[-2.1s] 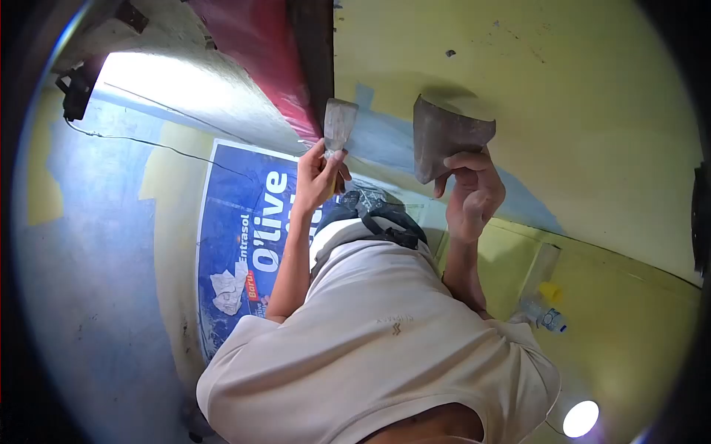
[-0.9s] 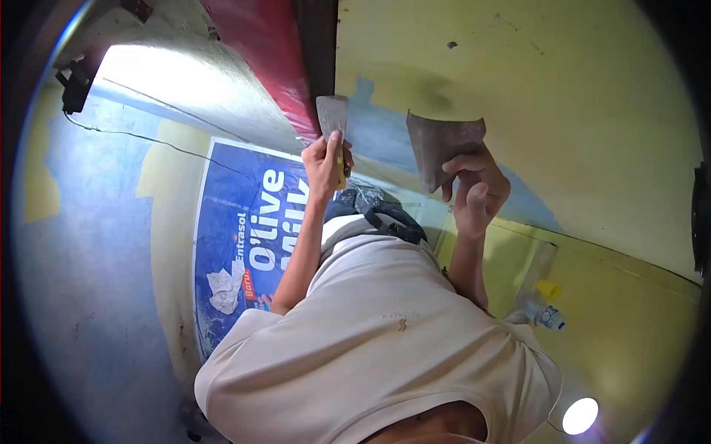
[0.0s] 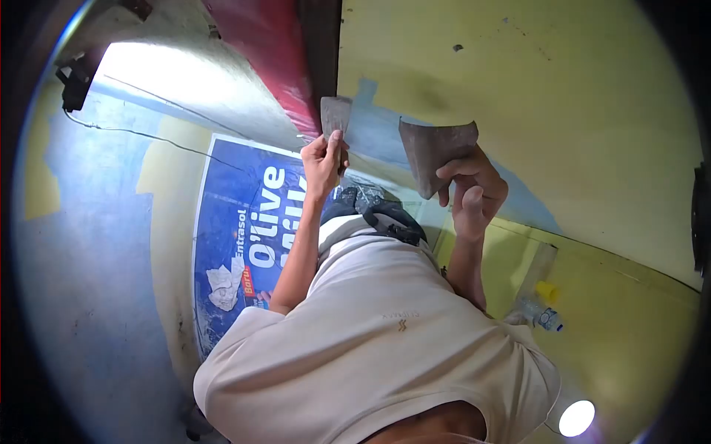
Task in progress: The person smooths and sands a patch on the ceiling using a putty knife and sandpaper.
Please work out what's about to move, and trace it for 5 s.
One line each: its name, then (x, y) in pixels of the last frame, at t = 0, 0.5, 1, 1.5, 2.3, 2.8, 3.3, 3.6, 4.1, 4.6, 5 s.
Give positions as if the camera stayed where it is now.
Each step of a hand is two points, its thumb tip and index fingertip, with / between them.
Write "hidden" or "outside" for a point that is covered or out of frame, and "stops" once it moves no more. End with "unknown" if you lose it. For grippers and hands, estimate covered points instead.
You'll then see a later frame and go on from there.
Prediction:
curled brown sandpaper sheet: (434, 151) (439, 154) (438, 168) (439, 175) (441, 177) (439, 177) (435, 176) (443, 175) (435, 178) (431, 183) (428, 183)
right hand: (481, 191)/(443, 168) (481, 192)/(448, 170) (420, 181)/(432, 177) (423, 183)/(443, 167) (428, 182)/(445, 168) (427, 181)/(442, 169) (425, 181)/(437, 168) (433, 178)/(446, 167) (426, 183)/(438, 171) (423, 186)/(432, 175) (421, 189)/(429, 178)

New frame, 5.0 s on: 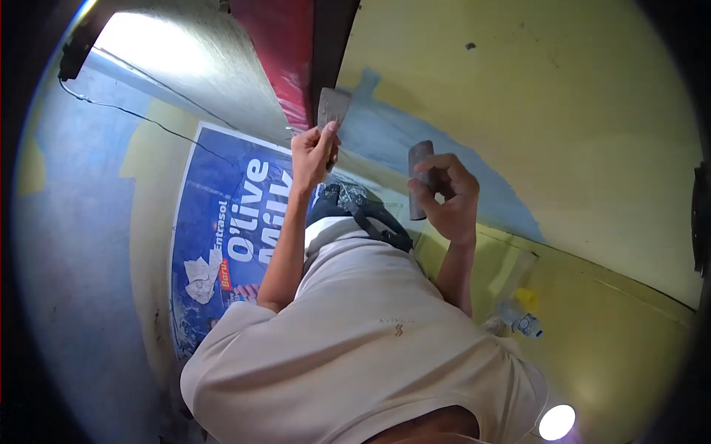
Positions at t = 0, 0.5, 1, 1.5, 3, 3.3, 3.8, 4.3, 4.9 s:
putty knife with yellow handle: (330, 124) (330, 122) (336, 116) (337, 118) (334, 118) (340, 114) stops
left hand: (331, 123)/(336, 144) (334, 120)/(339, 143) (339, 115)/(344, 140) (341, 116)/(345, 140) (337, 117)/(342, 140) (344, 113)/(349, 139) stops

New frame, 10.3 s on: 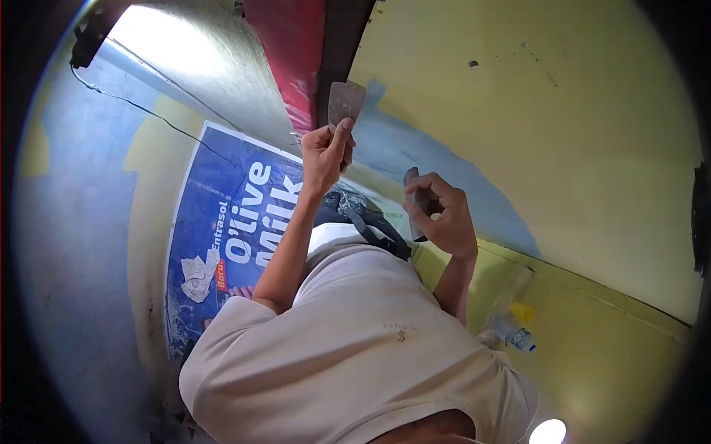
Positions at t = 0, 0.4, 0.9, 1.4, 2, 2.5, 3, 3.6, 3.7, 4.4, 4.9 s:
left hand: (348, 120)/(350, 147) (335, 126)/(337, 151) (337, 123)/(340, 148) (339, 126)/(343, 150) (345, 123)/(348, 148) (342, 126)/(345, 151) (345, 128)/(348, 152) (346, 130)/(348, 155) (348, 127)/(349, 153) stops

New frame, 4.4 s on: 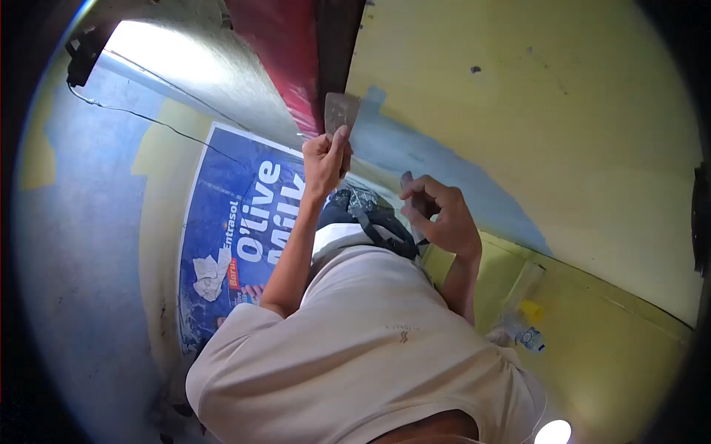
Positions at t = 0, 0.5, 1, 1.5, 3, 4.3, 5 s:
putty knife with yellow handle: (339, 129) (340, 130) (337, 120) (339, 122) (327, 112) (388, 170) (401, 173)
curled brown sandpaper sheet: (416, 204) (415, 207) (416, 204) (417, 204) (420, 204) (398, 204) (377, 213)
left hand: (345, 125)/(349, 150) (345, 126)/(348, 154) (342, 118)/(346, 147) (345, 119)/(348, 147) (332, 109)/(339, 141) (387, 167)/(408, 173) (361, 200)/(362, 200)
right hand: (408, 212)/(408, 198) (407, 215)/(406, 202) (406, 213)/(407, 200) (407, 211)/(407, 199) (407, 210)/(408, 198) (388, 211)/(386, 192) (387, 196)/(388, 185)

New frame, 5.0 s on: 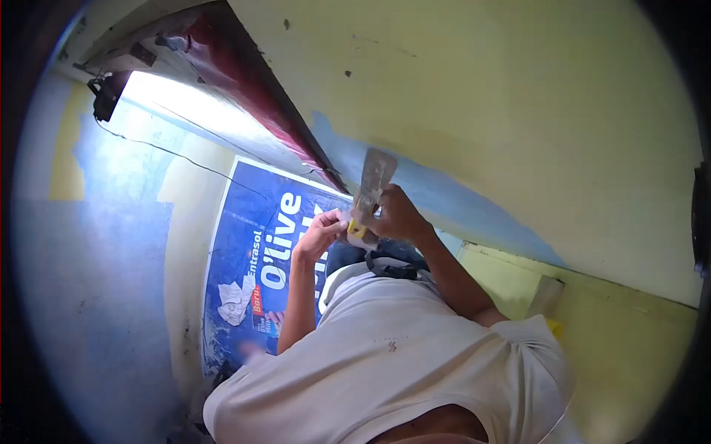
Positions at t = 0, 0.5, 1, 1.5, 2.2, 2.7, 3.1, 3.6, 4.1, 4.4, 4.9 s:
putty knife with yellow handle: (369, 193) (323, 164) (314, 158) (316, 158) (316, 162) (316, 156) (320, 160) (321, 160) (322, 156) (323, 185) (390, 186)
curled brown sandpaper sheet: (359, 234) (304, 229) (295, 231) (296, 229) (297, 231) (295, 229) (297, 232) (297, 234) (294, 228) (283, 176) (304, 164)
left hand: (343, 222)/(345, 223) (293, 221)/(294, 223) (285, 222)/(288, 220) (287, 219)/(288, 219) (287, 221)/(288, 221) (286, 218)/(288, 218) (289, 222)/(290, 222) (289, 222)/(290, 221) (284, 218)/(287, 218) (274, 177)/(275, 168) (284, 170)/(293, 161)
right hand: (355, 215)/(358, 205) (313, 166)/(311, 185) (302, 155)/(302, 175) (307, 154)/(304, 178) (307, 160)/(304, 181) (303, 157)/(305, 176) (309, 155)/(311, 178) (307, 156)/(313, 177) (313, 156)/(315, 171) (325, 196)/(322, 206) (382, 208)/(382, 191)

